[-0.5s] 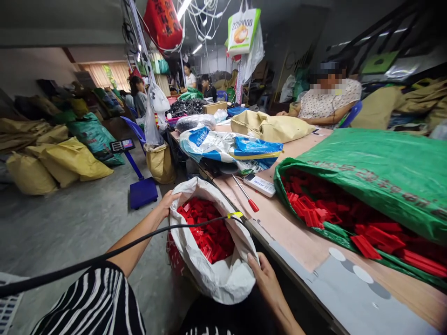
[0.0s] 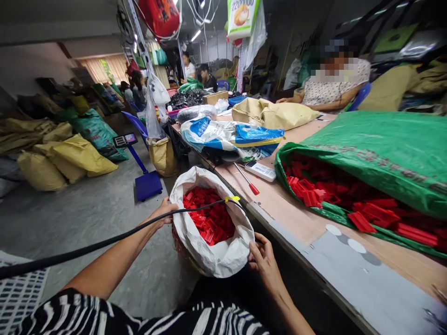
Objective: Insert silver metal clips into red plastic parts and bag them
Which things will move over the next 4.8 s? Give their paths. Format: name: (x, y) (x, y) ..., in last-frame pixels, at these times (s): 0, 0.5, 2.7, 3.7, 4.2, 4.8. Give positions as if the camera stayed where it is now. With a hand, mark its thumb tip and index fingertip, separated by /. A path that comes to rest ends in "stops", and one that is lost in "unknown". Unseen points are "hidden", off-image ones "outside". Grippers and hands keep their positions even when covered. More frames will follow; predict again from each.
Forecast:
white woven sack of red parts: (211, 221) (208, 218) (218, 186) stops
green woven sack of red parts: (369, 172) (369, 172) (387, 167) (389, 175) (385, 172) (403, 175)
left hand: (180, 200)/(174, 195) (175, 200)/(173, 190) (316, 201)/(306, 188) (321, 207)/(305, 186) (325, 217)/(310, 190) unknown
right hand: (251, 241)/(253, 234) (272, 267)/(274, 260) (444, 121)/outside outside (413, 157)/(416, 158) (339, 192)/(331, 181)

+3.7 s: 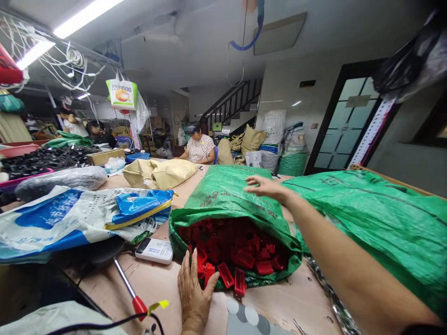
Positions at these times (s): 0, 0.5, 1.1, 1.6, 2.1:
green woven sack of red parts: (233, 219) (232, 214) (235, 223) (232, 234) (234, 227)
left hand: (210, 271)/(194, 251) (218, 277)/(199, 251) unknown
right hand: (246, 191)/(243, 183) (237, 198)/(239, 197) (211, 257)/(204, 245) (209, 286)/(200, 276) (215, 256)/(210, 253)

